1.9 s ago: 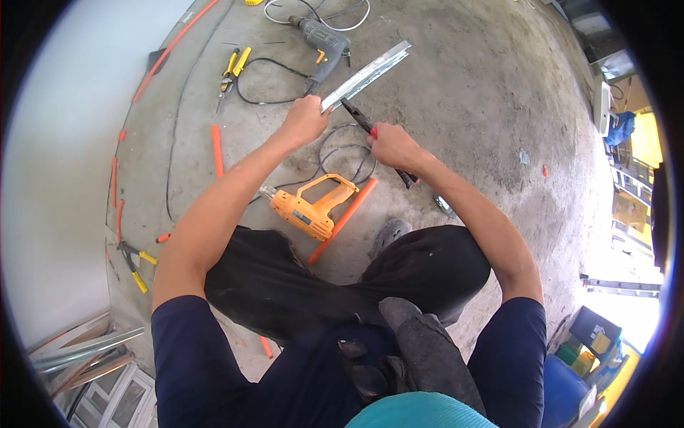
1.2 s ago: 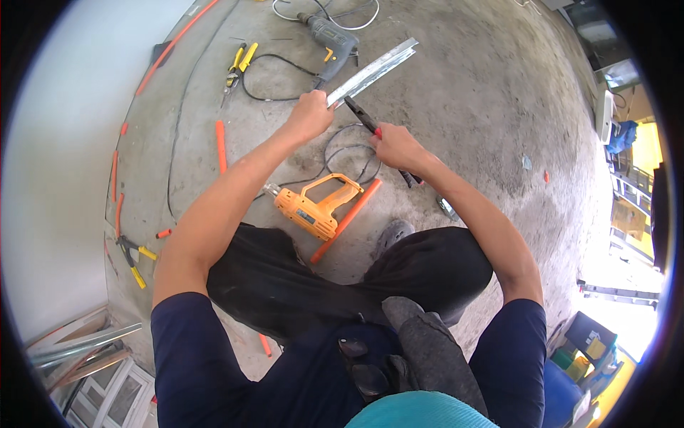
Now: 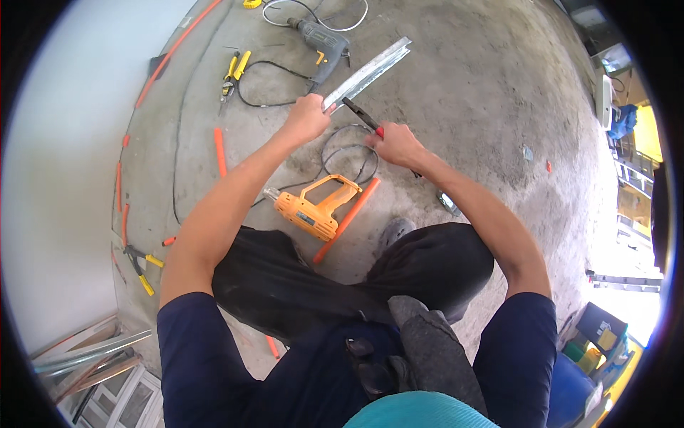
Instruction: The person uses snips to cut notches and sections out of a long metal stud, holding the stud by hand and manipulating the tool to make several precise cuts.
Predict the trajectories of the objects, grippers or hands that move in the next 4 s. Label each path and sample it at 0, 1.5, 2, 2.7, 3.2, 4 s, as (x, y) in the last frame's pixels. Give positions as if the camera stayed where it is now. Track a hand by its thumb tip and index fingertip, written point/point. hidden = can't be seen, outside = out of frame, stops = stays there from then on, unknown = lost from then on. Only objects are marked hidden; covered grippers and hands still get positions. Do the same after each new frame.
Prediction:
long silver metal stud: (352, 85) (396, 36) (314, 85) (315, 106) (314, 112) (345, 86)
red and black handled snips: (376, 127) (441, 103) (417, 110) (406, 108) (401, 105) (408, 108)
left hand: (336, 102)/(321, 112) (359, 69)/(359, 69) (290, 111)/(275, 119) (284, 137)/(283, 128) (290, 141)/(286, 129) (342, 91)/(325, 109)
right hand: (367, 138)/(382, 135) (429, 100)/(432, 116) (407, 111)/(415, 127) (399, 114)/(408, 121) (394, 108)/(404, 113) (396, 113)/(412, 116)

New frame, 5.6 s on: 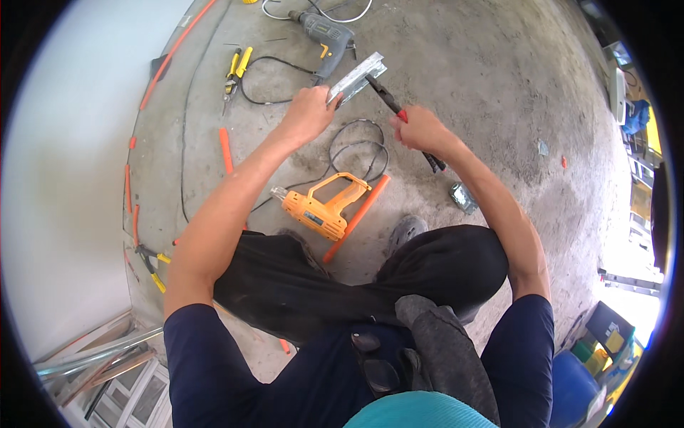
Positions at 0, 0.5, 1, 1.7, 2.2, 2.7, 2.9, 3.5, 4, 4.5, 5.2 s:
long silver metal stud: (347, 85) (345, 88) (330, 109) (328, 114) (328, 115) (348, 92) (352, 91) (368, 85) stops
red and black handled snips: (400, 112) (399, 117) (398, 118) (387, 126) (380, 134) (395, 123) (396, 123) (386, 136) (385, 138) (385, 141) (390, 133)
left hand: (343, 92)/(328, 102) (344, 90)/(327, 103) (323, 121)/(311, 124) (320, 124)/(309, 107) (314, 129)/(306, 132) (338, 107)/(321, 122) (345, 106)/(327, 119) (349, 107)/(334, 115) stops
right hand: (389, 117)/(400, 122) (381, 131)/(403, 131) (387, 121)/(401, 126) (378, 132)/(391, 140) (371, 139)/(384, 150) (382, 128)/(398, 130) (386, 125)/(401, 127) (374, 141)/(390, 145) (373, 143)/(389, 142) (370, 148)/(388, 147) (377, 136)/(391, 140)

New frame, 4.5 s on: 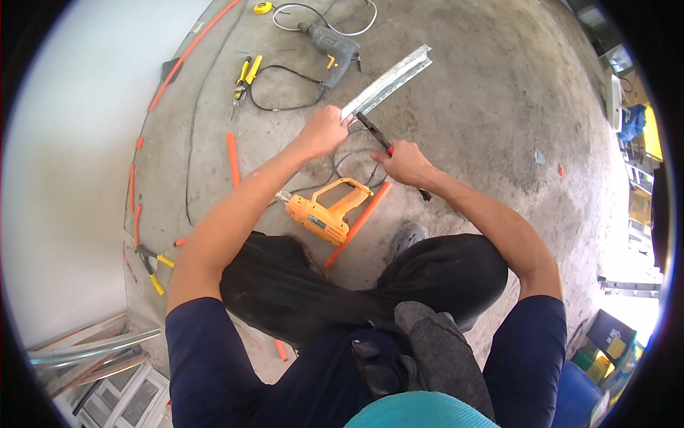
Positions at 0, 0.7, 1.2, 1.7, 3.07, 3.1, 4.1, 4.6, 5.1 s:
long silver metal stud: (371, 95) (373, 93) (373, 91) (381, 86) (359, 88) (359, 88) (385, 88) (384, 96) (365, 133)
red and black handled snips: (388, 147) (392, 139) (387, 139) (390, 142) (426, 138) (433, 132) (428, 84) (434, 87) (451, 97)
left hand: (353, 113)/(337, 122) (354, 116)/(339, 122) (357, 109)/(344, 114) (366, 96)/(349, 103) (348, 91)/(345, 90) (348, 91)/(345, 90) (385, 100)/(377, 96) (370, 133)/(360, 125) (351, 152)/(351, 170)
right hand: (373, 153)/(390, 153) (380, 142)/(393, 147) (373, 145)/(390, 147) (379, 159)/(393, 150) (415, 150)/(432, 165) (418, 143)/(435, 159) (403, 74)/(414, 74) (420, 79)/(403, 64) (436, 94)/(416, 65)

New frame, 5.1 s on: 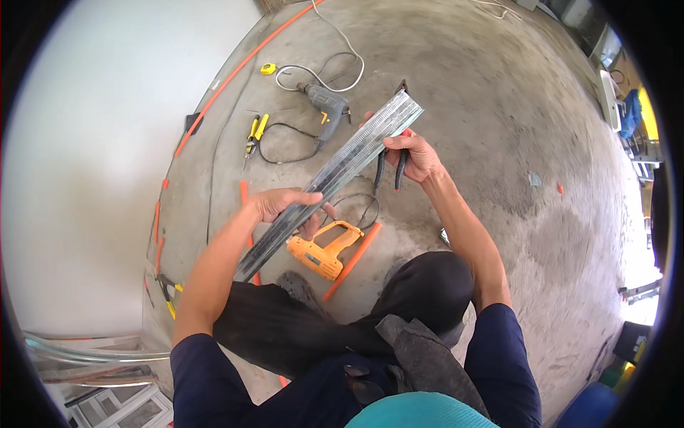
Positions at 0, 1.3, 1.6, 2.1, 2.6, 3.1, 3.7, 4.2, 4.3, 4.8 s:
long silver metal stud: (333, 177) (340, 158) (339, 164) (353, 156) stops
red and black handled snips: (404, 135) (418, 141) (420, 140) (426, 142) (427, 140) (429, 140) (425, 142) (424, 145) stops
left hand: (321, 192)/(329, 209) (322, 189)/(309, 184) (329, 193)/(313, 187) (351, 179)/(333, 176) (349, 179)/(332, 176) (349, 178)/(331, 177) (343, 174)/(332, 178) stops
right hand: (387, 135)/(373, 114) (413, 145)/(417, 146) (413, 142)/(418, 141) (419, 146)/(422, 145) (419, 143)/(422, 142) (421, 144)/(424, 143) (406, 156)/(429, 159) (414, 145)/(422, 155) stops

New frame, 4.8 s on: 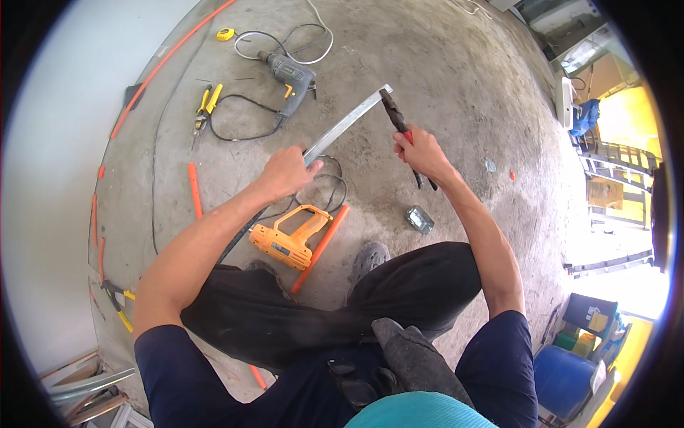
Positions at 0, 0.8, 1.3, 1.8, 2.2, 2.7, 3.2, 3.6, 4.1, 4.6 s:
red and black handled snips: (405, 132) (405, 134) (402, 137) (399, 138) (398, 140) (393, 142) (392, 143) (388, 145) (387, 146) (381, 150)
right hand: (397, 133)/(402, 141) (392, 135)/(404, 145) (386, 143)/(402, 150) (388, 139)/(396, 149) (380, 151)/(401, 154) (387, 143)/(392, 151) (376, 152)/(395, 156) (380, 148)/(387, 154) (370, 157)/(389, 159) (374, 152)/(381, 155)

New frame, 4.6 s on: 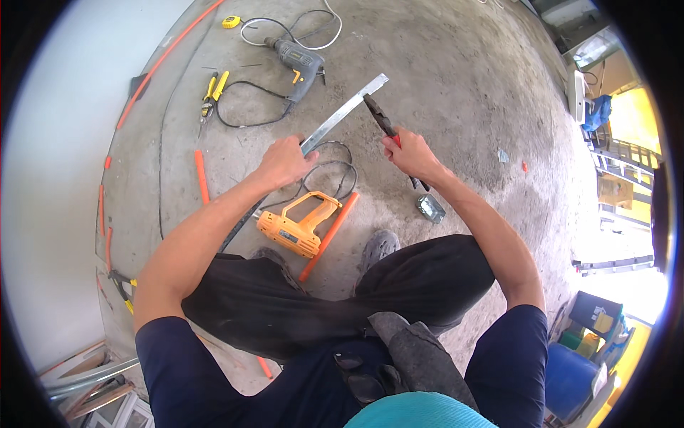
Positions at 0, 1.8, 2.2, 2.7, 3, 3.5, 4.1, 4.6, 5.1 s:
red and black handled snips: (392, 136) (393, 133) (394, 134) (387, 137) (387, 139) (382, 140) stops
right hand: (385, 138)/(391, 141) (382, 134)/(392, 141) (379, 134)/(392, 141) (372, 140)/(387, 144) (366, 153)/(392, 152) (372, 142)/(380, 148) (362, 153)/(384, 152) (371, 144)/(377, 148) (361, 149)/(380, 153)

